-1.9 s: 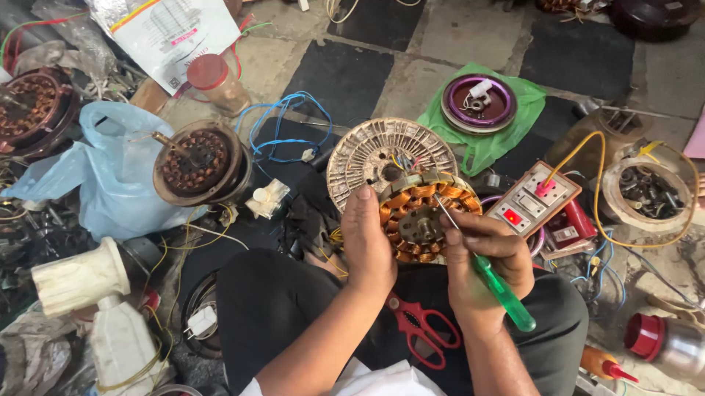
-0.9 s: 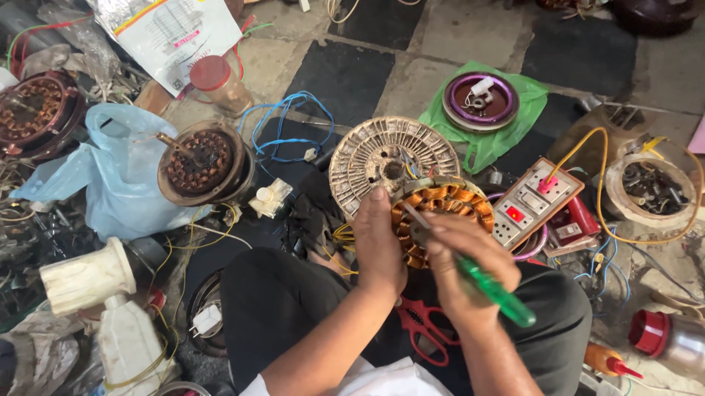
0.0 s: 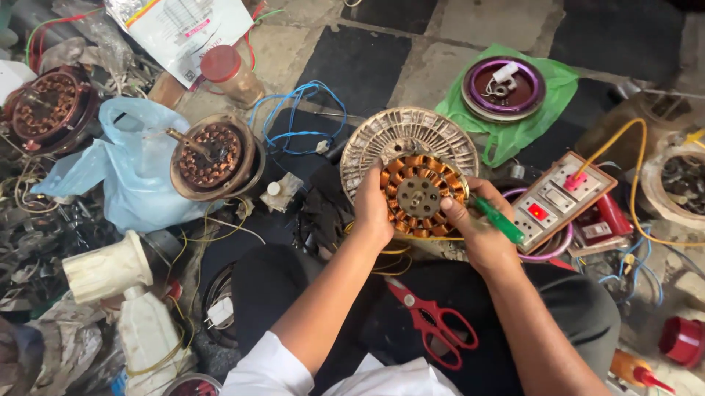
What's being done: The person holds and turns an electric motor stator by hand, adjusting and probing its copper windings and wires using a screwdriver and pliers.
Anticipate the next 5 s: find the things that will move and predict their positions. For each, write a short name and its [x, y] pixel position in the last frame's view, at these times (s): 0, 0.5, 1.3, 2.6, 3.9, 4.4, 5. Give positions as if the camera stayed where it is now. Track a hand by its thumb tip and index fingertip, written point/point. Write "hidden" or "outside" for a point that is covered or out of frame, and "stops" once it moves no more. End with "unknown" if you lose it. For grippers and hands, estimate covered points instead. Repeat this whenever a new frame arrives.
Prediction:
motor stator with bright copper windings: [422, 197] [418, 181] [419, 177] [430, 177] [434, 176] [402, 167] [387, 159]
green-handled screwdriver: [489, 213] [471, 215] [480, 214] [487, 210] [503, 230] [517, 231] [595, 216]
left hand: [374, 162]/[395, 159] [401, 158]/[416, 133] [407, 159]/[398, 144] [423, 147]/[415, 144] [380, 147]/[431, 138] [339, 133]/[381, 125] [329, 127]/[364, 135]
right hand: [445, 201]/[451, 184] [430, 194]/[443, 178] [439, 196]/[452, 179] [444, 200]/[457, 180] [446, 202]/[472, 181] [490, 198]/[503, 168] [546, 190]/[553, 182]

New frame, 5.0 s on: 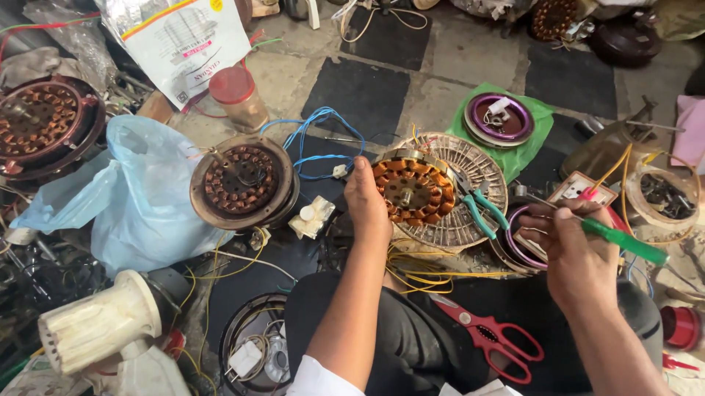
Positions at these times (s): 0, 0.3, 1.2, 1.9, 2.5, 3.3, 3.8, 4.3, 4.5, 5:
motor stator with bright copper windings: [411, 190] [412, 189] [416, 198] [433, 206] [434, 208] [422, 202] [403, 198] [408, 197] stops
green-handled screwdriver: [603, 230] [593, 220] [535, 140] [473, 155] [469, 173] [488, 169] [487, 162] [558, 137] [526, 157] [490, 171]
left hand: [356, 160]/[381, 168] [357, 161]/[381, 166] [364, 159]/[391, 162] [399, 156]/[414, 167] [404, 156]/[409, 191] [395, 154]/[397, 191] [369, 152]/[370, 191] [375, 152]/[379, 188] [376, 154]/[389, 182] [379, 154]/[383, 191]
right hand: [564, 211]/[565, 204] [554, 211]/[548, 207] [503, 159]/[525, 119] [474, 168]/[459, 156] [475, 180]/[459, 170] [475, 217]/[474, 226] [491, 173]/[502, 179] [544, 147]/[545, 143] [514, 166]/[519, 154] [475, 175]/[487, 163]

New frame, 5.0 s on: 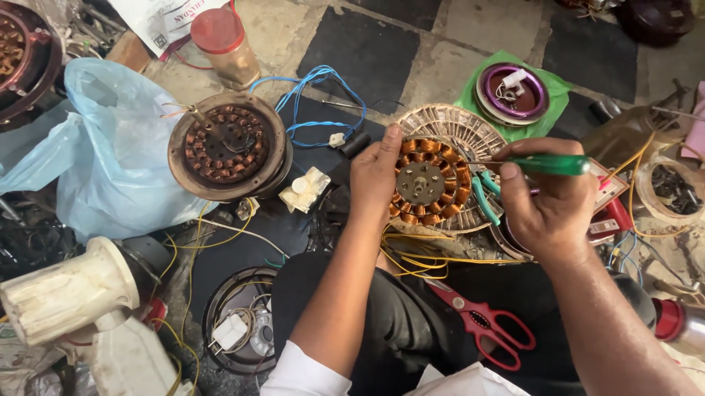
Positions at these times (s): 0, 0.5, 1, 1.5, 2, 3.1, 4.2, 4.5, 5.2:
green-handled screwdriver: [532, 164] [514, 168] [522, 166] [528, 156] [536, 195] [488, 214] [468, 224] [469, 225] [475, 204]
left hand: [393, 129]/[393, 170] [395, 131]/[394, 170] [397, 130]/[401, 165] [399, 132]/[405, 166] [380, 130]/[399, 135] [374, 138]/[396, 143] [372, 137]/[396, 157] [372, 138]/[397, 153] [370, 138]/[396, 146]
right hand: [506, 165]/[522, 152] [498, 175]/[498, 156] [512, 178]/[502, 163] [524, 164]/[522, 153] [557, 183]/[532, 189] [463, 193]/[475, 185] [449, 200]/[449, 191] [451, 198]/[449, 189] [450, 183]/[460, 172]

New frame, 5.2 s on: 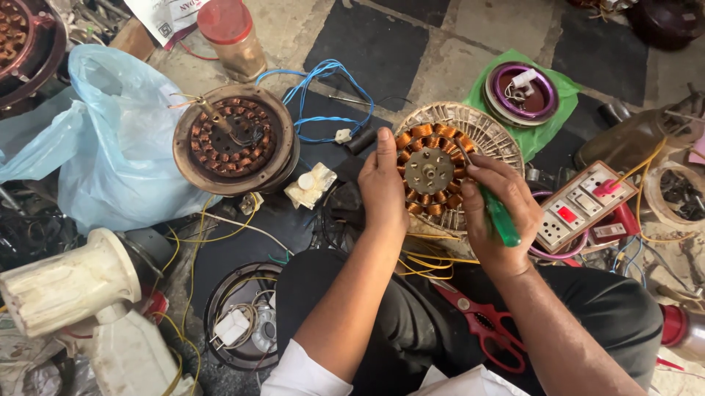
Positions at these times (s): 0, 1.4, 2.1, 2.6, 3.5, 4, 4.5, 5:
green-handled screwdriver: [491, 204] [502, 202] [494, 215] [483, 208] [467, 225] stops
right hand: [463, 182]/[474, 170] [478, 179]/[480, 171] [468, 188]/[473, 179] [460, 181]/[466, 174] [442, 204]/[443, 190] stops

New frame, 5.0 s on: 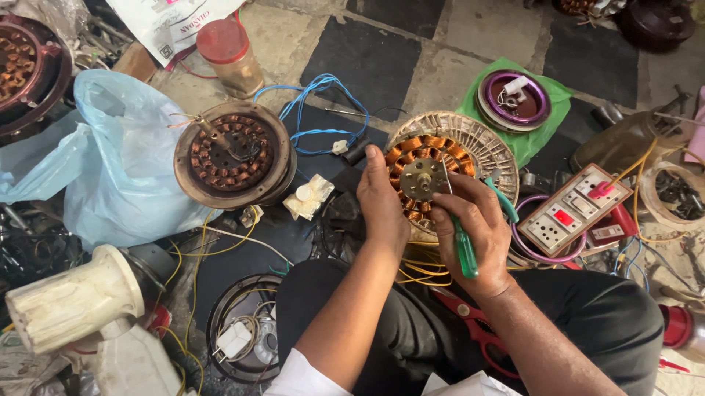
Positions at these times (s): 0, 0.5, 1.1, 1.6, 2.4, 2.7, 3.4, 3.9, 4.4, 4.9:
motor stator with bright copper windings: [427, 178] [427, 178] [427, 178] [428, 180] [427, 178] [437, 185] [440, 188] [438, 186] [434, 186] [432, 185]
green-handled screwdriver: [460, 233] [460, 234] [469, 226] [472, 223] [598, 144] [524, 114] [484, 110] [572, 129] [525, 151] [523, 119]
left hand: [366, 151]/[395, 148] [367, 152]/[395, 151] [367, 152]/[396, 148] [369, 152]/[397, 151] [369, 148]/[393, 145] [382, 147]/[406, 147] [386, 147]/[409, 147] [390, 147]/[407, 146] [385, 149]/[406, 148] [387, 152]/[406, 163]
right hand: [434, 207]/[439, 196] [433, 207]/[439, 197] [447, 199]/[451, 189] [446, 198]/[453, 185] [575, 125]/[584, 127] [515, 109]/[507, 120] [475, 112]/[469, 118] [559, 125]/[561, 125] [490, 151]/[518, 145] [488, 130]/[507, 119]

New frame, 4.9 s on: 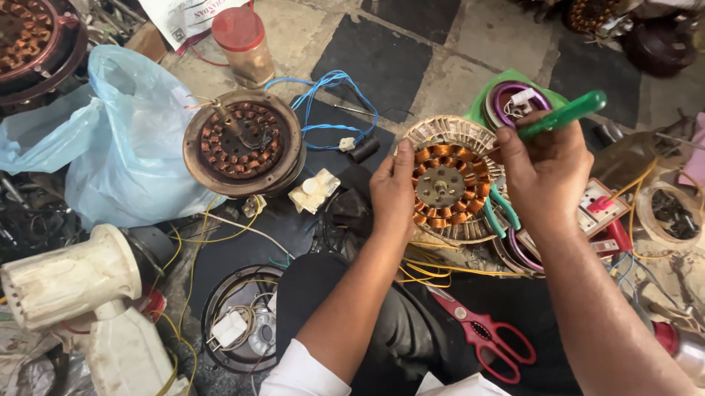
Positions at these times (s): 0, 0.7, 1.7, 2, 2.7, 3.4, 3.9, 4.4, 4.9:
motor stator with bright copper windings: [444, 185] [446, 187] [453, 198] [455, 198] [452, 199] [453, 203] [455, 203] stops
green-handled screwdriver: [542, 124] [538, 141] [535, 139] [529, 132] [523, 150] [517, 167] [507, 173] [511, 177] [515, 180]
left hand: [402, 149]/[420, 162] [404, 144]/[417, 170] [410, 146]/[430, 149] [415, 146]/[435, 154] [421, 146]/[423, 183] [416, 146]/[441, 160] [425, 149]/[443, 160] [431, 152]/[448, 165] [431, 152]/[446, 175]
right hand: [506, 133]/[525, 123] [503, 142]/[525, 138] [526, 132]/[512, 139] [520, 133]/[501, 137] [497, 153]/[477, 154] [529, 164]/[521, 167] [515, 164]/[488, 161] [522, 162]/[491, 165] [528, 156]/[492, 160]

